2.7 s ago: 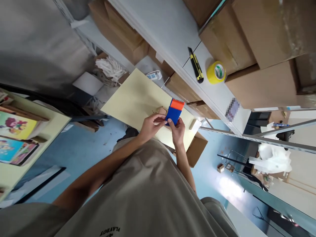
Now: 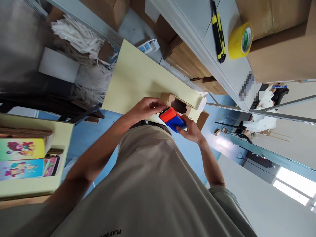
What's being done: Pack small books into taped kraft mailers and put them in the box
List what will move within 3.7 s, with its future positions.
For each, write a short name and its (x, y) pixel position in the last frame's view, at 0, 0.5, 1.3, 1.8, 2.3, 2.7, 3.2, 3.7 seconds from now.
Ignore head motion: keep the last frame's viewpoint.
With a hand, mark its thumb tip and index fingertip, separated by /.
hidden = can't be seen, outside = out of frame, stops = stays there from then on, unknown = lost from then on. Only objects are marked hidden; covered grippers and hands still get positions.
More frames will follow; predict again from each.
blue and orange tape dispenser: (172, 119) (179, 121) (192, 111) (190, 110) (188, 111) (185, 110) (193, 113) (187, 112)
left hand: (170, 108)/(165, 109) (173, 112)/(170, 114) (168, 98)/(164, 99) unknown
right hand: (174, 127)/(178, 124) (178, 124)/(185, 124) (188, 112)/(199, 118) (187, 111)/(196, 116) (184, 112)/(196, 117) (180, 110)/(191, 114) (187, 114)/(197, 118) (183, 114)/(188, 111)

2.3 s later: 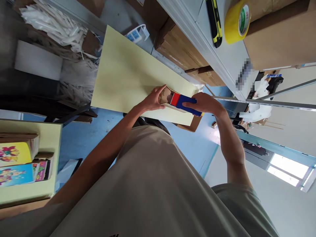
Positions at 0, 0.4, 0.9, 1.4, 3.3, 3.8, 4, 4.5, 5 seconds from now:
blue and orange tape dispenser: (184, 103) (181, 102) (189, 105) (184, 105) (188, 109) (194, 109) (203, 102) (237, 72) (240, 60)
small kraft mailer box: (169, 98) (168, 97) (172, 101) (172, 101) (167, 100) (177, 104) (193, 107) (200, 111) (200, 111)
left hand: (165, 106)/(165, 87) (166, 103)/(167, 93) (162, 103)/(165, 95) (163, 102)/(160, 92) (159, 95)/(156, 93) (173, 97)/(170, 87) (201, 104)/(204, 96) (229, 94)/(242, 87) (206, 94)/(213, 84)
right hand: (180, 104)/(193, 109) (176, 103)/(188, 106) (183, 107)/(194, 110) (179, 108)/(184, 104) (186, 112)/(185, 112) (194, 112)/(193, 114) (203, 106)/(201, 108) (230, 86)/(229, 83) (235, 74)/(239, 64)

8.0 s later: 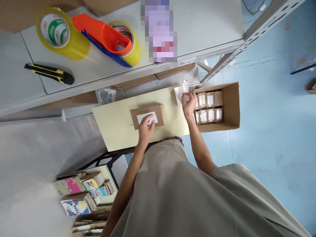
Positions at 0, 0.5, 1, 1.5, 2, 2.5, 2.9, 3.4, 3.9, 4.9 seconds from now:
white adhesive label: (181, 93) (183, 94) (183, 104) (182, 108) (184, 109) (185, 112) (186, 110) (186, 116) (158, 126) (96, 149)
left hand: (153, 120)/(153, 115) (185, 99)/(185, 96) (185, 104)/(184, 104) (175, 113)/(178, 102) (176, 114)/(179, 104) (181, 115)/(180, 104) (184, 112)/(185, 101) (183, 112)/(185, 105) (146, 127)/(152, 125) (94, 157)/(102, 153)
right hand: (184, 93)/(183, 95) (185, 96)/(185, 93) (188, 104)/(183, 101) (187, 114)/(181, 114) (184, 118)/(180, 120) (187, 121)/(184, 123) (188, 118)/(184, 118) (189, 124)/(186, 126) (171, 137)/(169, 138) (96, 160)/(95, 154)

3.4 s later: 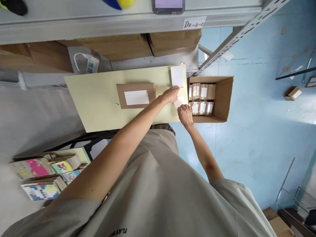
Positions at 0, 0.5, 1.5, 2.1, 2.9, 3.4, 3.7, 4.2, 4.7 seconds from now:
white adhesive label: (179, 102) (149, 103) (67, 120) (34, 125) (38, 129) (40, 130) (42, 131) (46, 133) (55, 135)
left hand: (176, 97)/(180, 90) (135, 101)/(142, 103) (63, 130)/(74, 128) (31, 138)/(48, 134) (36, 140)/(49, 136) (32, 141)/(50, 137) (30, 143)/(50, 139) (40, 142)/(54, 139) (52, 146)/(60, 143)
right hand: (181, 111)/(178, 112) (163, 116)/(160, 118) (66, 134)/(65, 128) (32, 139)/(38, 134) (32, 140)/(40, 136) (37, 141)/(43, 136) (45, 142)/(44, 137) (42, 143)/(46, 140) (49, 144)/(56, 140)

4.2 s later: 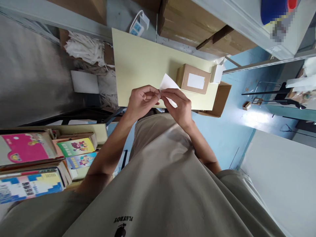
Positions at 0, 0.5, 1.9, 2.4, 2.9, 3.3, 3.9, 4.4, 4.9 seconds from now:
white adhesive label: (169, 87) (172, 92) (176, 84) (183, 84) (197, 78) (206, 81) (207, 85) (199, 87) (193, 81)
left hand: (164, 94)/(158, 96) (166, 102)/(162, 101) (115, 59)/(111, 69) (116, 24)/(111, 45) (196, 79)/(187, 79) (203, 80)/(194, 81) (204, 81)/(197, 84) (193, 84)/(186, 86) (189, 77)/(184, 80)
right hand: (161, 97)/(156, 95) (163, 99)/(160, 97) (188, 84)/(185, 90) (193, 82)/(189, 89) (193, 86)/(189, 87) (208, 88)/(203, 89) (213, 88)/(207, 91) (207, 89)/(204, 92) (202, 81)/(199, 85)

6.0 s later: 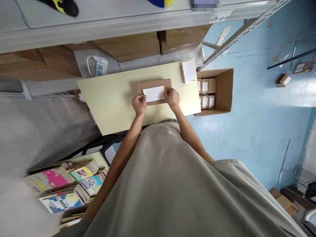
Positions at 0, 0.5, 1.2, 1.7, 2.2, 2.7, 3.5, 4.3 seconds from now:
small kraft mailer box: (154, 92) (154, 92) (154, 92) (154, 92) (154, 92) (156, 94) (152, 96) (169, 91)
left hand: (146, 93)/(145, 96) (147, 93)/(146, 96) (146, 93)/(146, 96) (146, 95)/(147, 96) (147, 98)/(148, 97) (149, 102)/(142, 95) (145, 102)/(140, 93) (144, 34)/(143, 20)
right hand: (167, 92)/(164, 94) (167, 92)/(165, 94) (165, 88)/(164, 88) (156, 91)/(157, 91) (149, 92)/(152, 96) (151, 98)/(154, 98) (175, 102)/(176, 101) (201, 3)/outside

